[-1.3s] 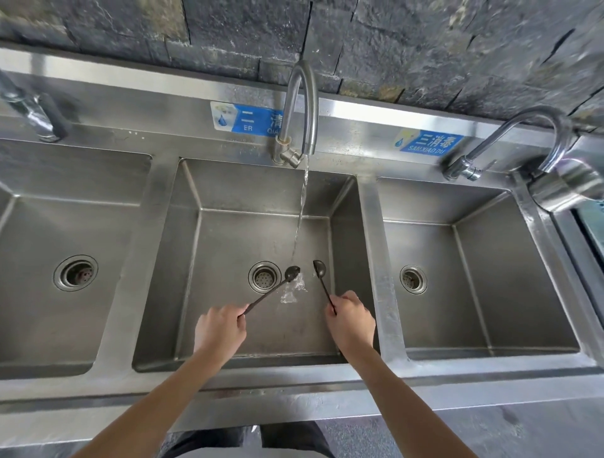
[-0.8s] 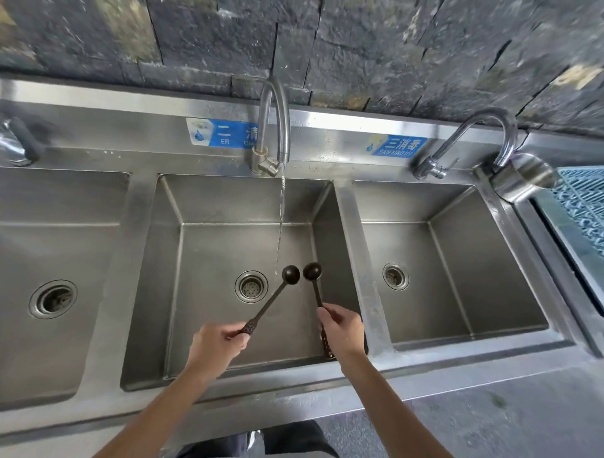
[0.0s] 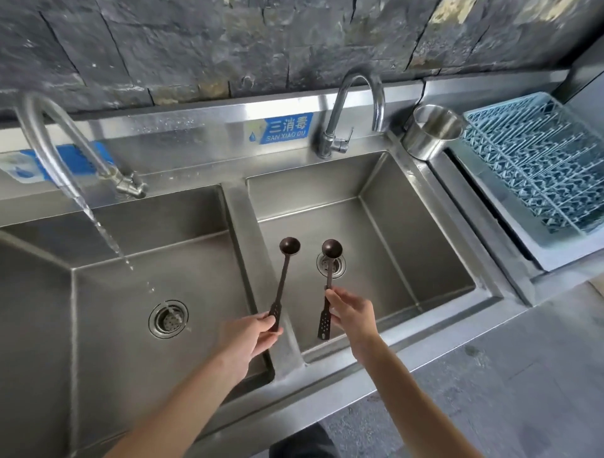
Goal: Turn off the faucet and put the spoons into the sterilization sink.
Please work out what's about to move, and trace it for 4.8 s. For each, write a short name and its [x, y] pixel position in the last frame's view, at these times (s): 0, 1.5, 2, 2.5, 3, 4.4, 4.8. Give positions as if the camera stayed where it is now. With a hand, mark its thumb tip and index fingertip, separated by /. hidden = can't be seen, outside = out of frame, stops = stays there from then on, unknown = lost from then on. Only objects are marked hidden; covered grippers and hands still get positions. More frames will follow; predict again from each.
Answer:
dark brown long-handled spoon: [281, 283] [303, 297] [302, 297] [302, 292] stops
dark brown long-handled spoon: [328, 288] [317, 293] stops
left hand: [273, 323]/[274, 318] [309, 325]/[304, 320] [309, 325]/[307, 318] [327, 269]/[315, 257] [224, 222]/[208, 196] [112, 179]/[102, 165] [110, 176]/[105, 166]
right hand: [327, 293]/[327, 291] [318, 299]/[318, 298] [318, 297]/[319, 297] [327, 259]/[329, 252] [261, 216]/[267, 193] unknown

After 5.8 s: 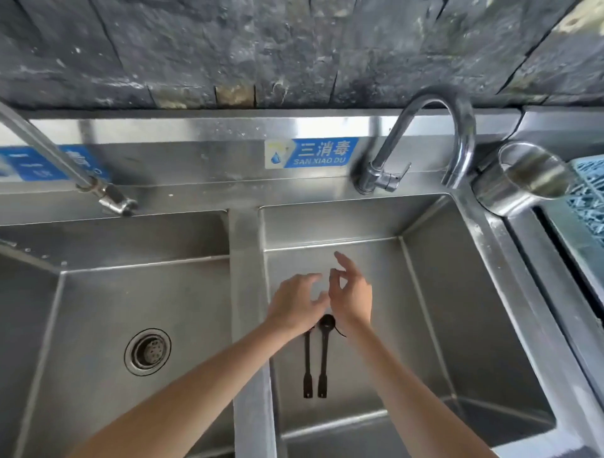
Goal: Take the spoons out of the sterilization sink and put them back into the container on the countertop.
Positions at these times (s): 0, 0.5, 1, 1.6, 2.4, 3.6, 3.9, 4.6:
dark brown long-handled spoon: [308, 357] [308, 357] [310, 352] [337, 310] [316, 307] outside hidden hidden
dark brown long-handled spoon: [325, 356] [325, 356] [324, 353] [374, 331] [436, 361] hidden hidden hidden
left hand: [327, 291]/[321, 273] [317, 340]/[311, 343] [310, 348]/[306, 346] [337, 315]/[337, 317] [309, 309]/[310, 314] outside unknown
right hand: [337, 271]/[336, 252] [343, 349]/[337, 347] [325, 344]/[326, 345] [371, 318]/[369, 317] [440, 350]/[442, 358] unknown

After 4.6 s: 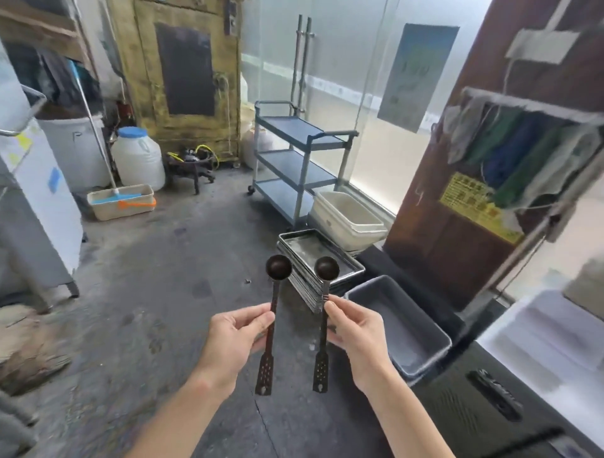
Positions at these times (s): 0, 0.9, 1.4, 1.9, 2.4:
dark brown long-handled spoon: [272, 324] [497, 294] [563, 301] [564, 318] [540, 333]
dark brown long-handled spoon: [324, 324] [544, 317] outside [581, 331] [560, 345]
left hand: [272, 317]/[275, 306] [498, 290]/[502, 285] [563, 297]/[572, 295] [562, 315]/[571, 316] [535, 329]/[541, 329]
right hand: [326, 306]/[321, 298] [551, 306]/[548, 303] outside [589, 329]/[580, 321] [568, 347]/[559, 338]

